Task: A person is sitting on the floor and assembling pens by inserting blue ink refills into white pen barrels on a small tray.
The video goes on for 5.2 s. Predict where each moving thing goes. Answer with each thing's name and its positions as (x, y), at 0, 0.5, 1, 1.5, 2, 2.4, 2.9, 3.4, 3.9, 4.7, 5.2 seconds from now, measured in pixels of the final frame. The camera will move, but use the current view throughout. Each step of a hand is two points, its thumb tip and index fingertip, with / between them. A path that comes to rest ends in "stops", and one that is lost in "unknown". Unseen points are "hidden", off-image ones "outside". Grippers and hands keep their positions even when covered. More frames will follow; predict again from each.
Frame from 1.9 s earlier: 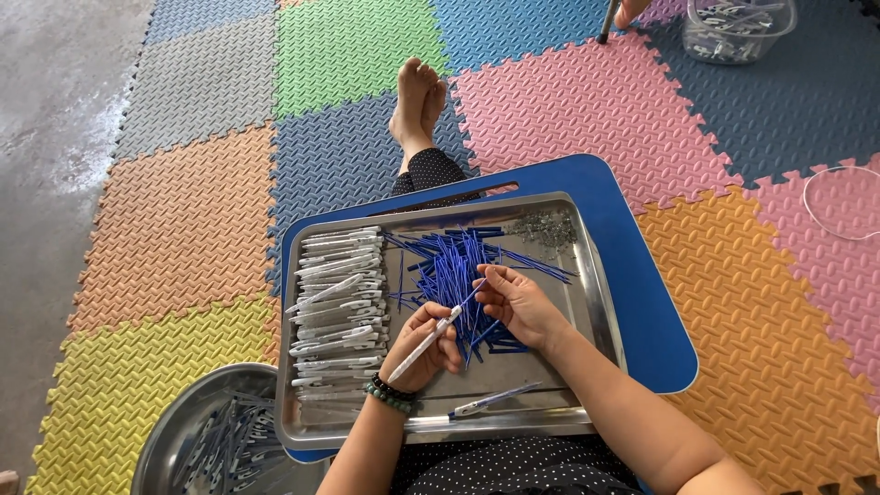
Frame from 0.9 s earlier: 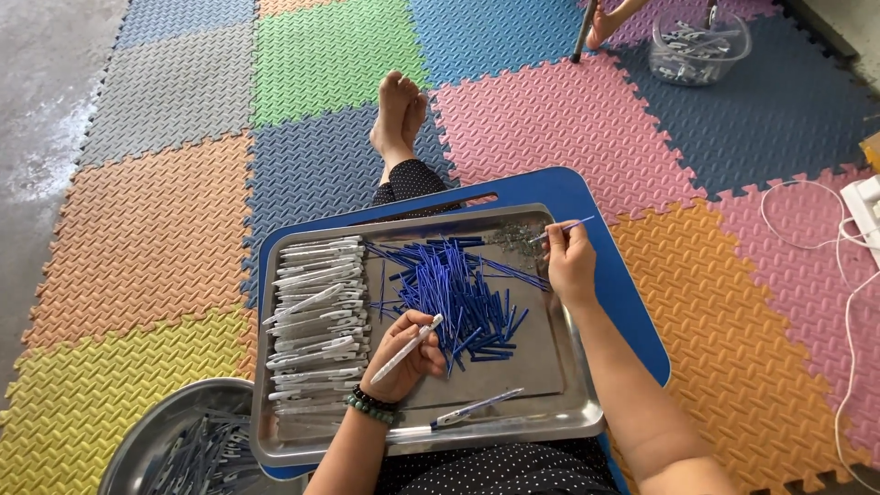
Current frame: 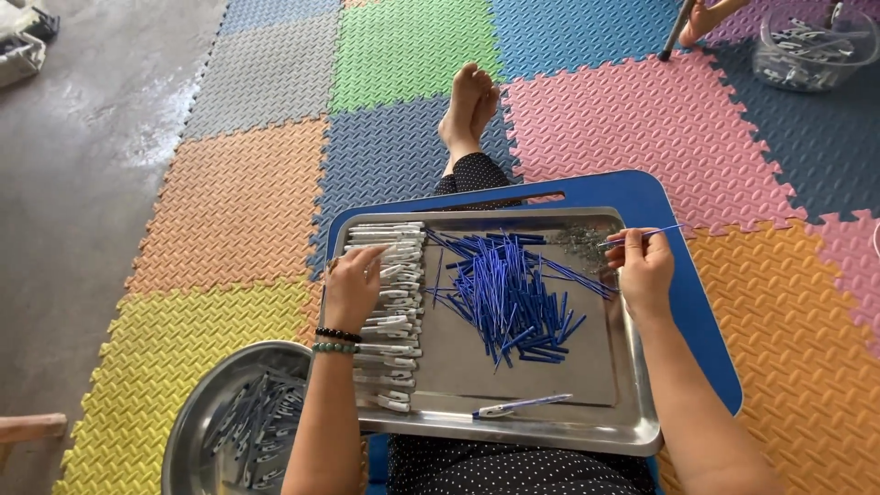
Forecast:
white pen barrel: (523, 404) (523, 404) (523, 404) (523, 404) (525, 401) (534, 308) (504, 314) (480, 320) (478, 319) (481, 323) (485, 325)
left hand: (379, 264)/(387, 250) (403, 290)/(410, 261) (438, 288)/(428, 252) (489, 331)/(493, 311) (505, 408)/(504, 400) (506, 320)/(514, 308) (488, 314)/(487, 301) (466, 298)/(475, 289) (471, 300)/(476, 282) (475, 307)/(476, 282) (480, 316)/(479, 283)
right hand: (638, 228)/(624, 235) (639, 229)/(625, 235) (638, 228)/(623, 235) (634, 229)/(624, 234) (632, 230)/(623, 234) (632, 228)/(622, 233) (627, 229)/(619, 235) (626, 231)/(618, 238) (623, 230)/(614, 239) (620, 231)/(611, 238) (630, 228)/(612, 240)

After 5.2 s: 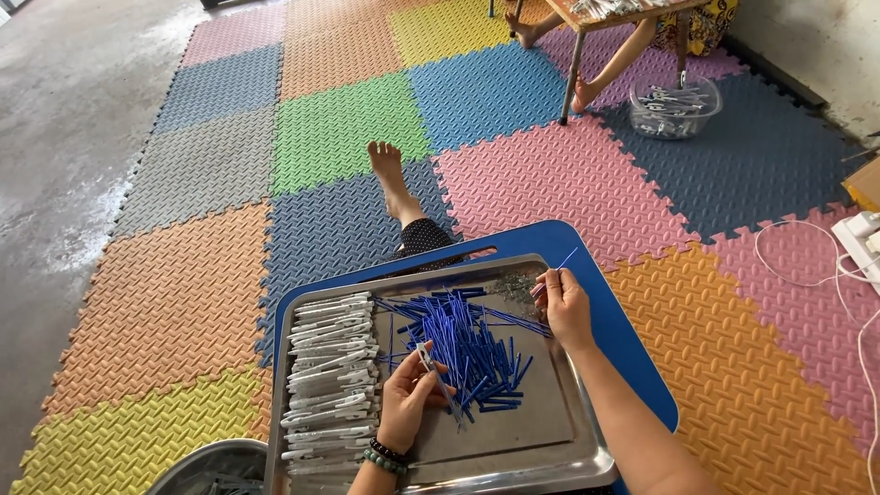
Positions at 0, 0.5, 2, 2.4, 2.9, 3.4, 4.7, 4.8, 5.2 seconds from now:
blue ink refill: (557, 269) (553, 267) (467, 349) (462, 362) hidden hidden hidden hidden hidden
white pen barrel: (439, 381) (444, 382) (437, 368) (439, 369) (436, 378) (459, 409) (426, 402) (424, 389) (421, 369)
left hand: (433, 373)/(429, 341) (440, 377)/(435, 344) (439, 371)/(425, 337) (439, 372)/(423, 341) (434, 372)/(424, 341) (457, 410)/(467, 383) (429, 377)/(442, 371) (426, 371)/(439, 372) (416, 369)/(435, 361)
right hand: (549, 272)/(538, 284) (548, 271)/(537, 285) (439, 364)/(442, 358) (437, 366)/(437, 361) (457, 353)/(455, 319) (464, 344)/(459, 355) (452, 360)/(448, 377) stops

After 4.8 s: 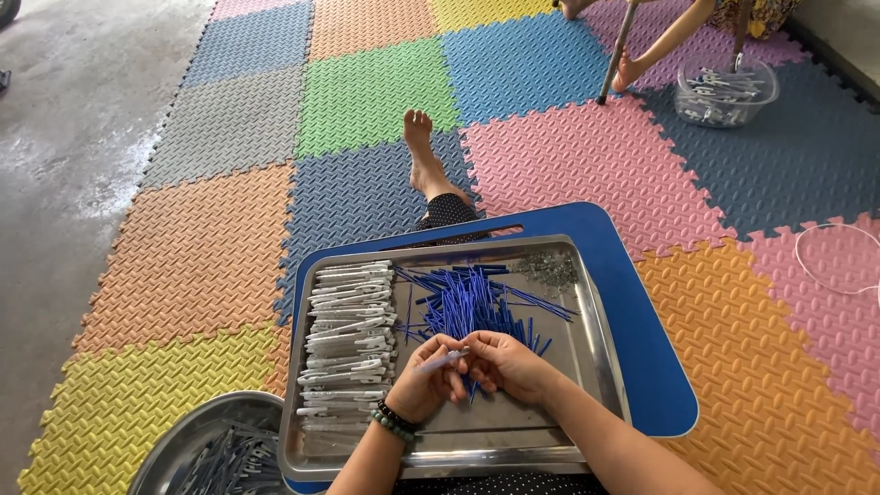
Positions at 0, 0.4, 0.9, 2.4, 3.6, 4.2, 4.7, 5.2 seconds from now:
white pen barrel: (440, 362) (438, 342) (429, 338) (413, 333) (427, 351) (432, 358) (440, 359) (332, 294)
blue ink refill: hidden hidden hidden (523, 288) (473, 356) (473, 358) (503, 322) (533, 287)
left hand: (443, 344)/(456, 347) (434, 341)/(452, 335) (441, 345)/(447, 331) (417, 338)/(422, 321) (443, 353)/(441, 346) (444, 359)/(448, 355) (462, 359)/(466, 352) (343, 308)/(354, 289)
right hand: (469, 339)/(463, 352) (469, 340)/(465, 349) (469, 335)/(464, 352) (516, 290)/(504, 285) (463, 348)/(452, 355) (471, 340)/(454, 348) (470, 340)/(453, 348) (529, 308)/(517, 301)

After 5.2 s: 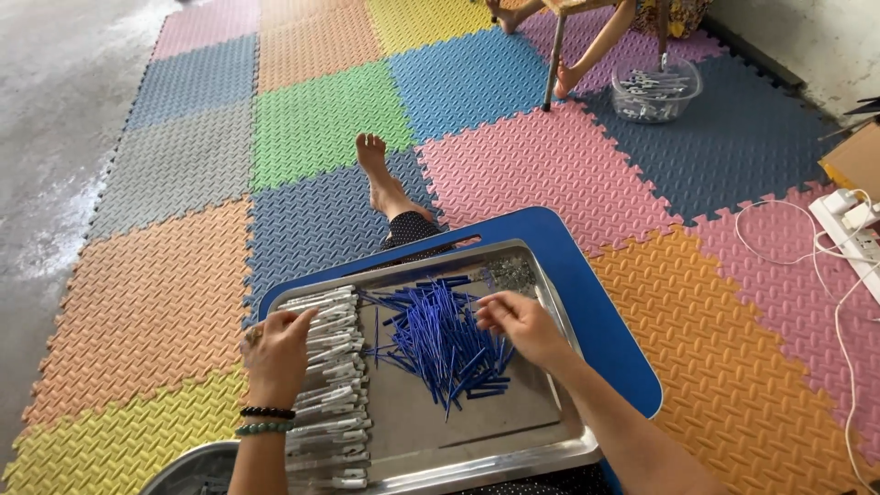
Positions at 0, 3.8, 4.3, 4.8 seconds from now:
blue ink refill: (492, 289) (546, 278) (549, 280) (534, 292)
right hand: (491, 309)/(479, 304) (544, 281)/(530, 282) (545, 284)/(531, 285) (537, 285)/(527, 285)

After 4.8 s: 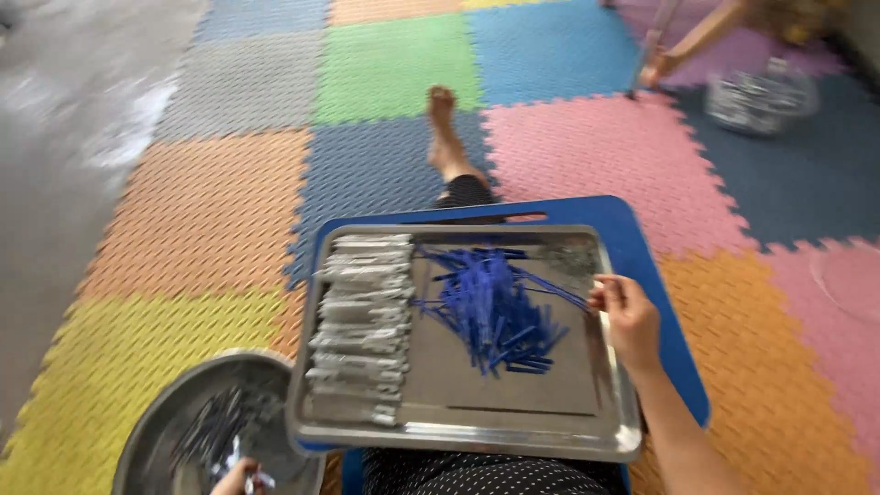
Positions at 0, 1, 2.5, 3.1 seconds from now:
blue ink refill: (605, 289) (623, 269) (551, 287) (548, 287)
bunch of white and blue pens: (245, 469) (218, 444) (516, 395) (517, 405)
left hand: (269, 455)/(273, 462) (220, 422)/(224, 421) (495, 415)/(490, 386) (491, 434)/(500, 382)
right hand: (611, 282)/(598, 279) (614, 282)/(604, 279) (563, 299)/(564, 286) (560, 293)/(564, 282)

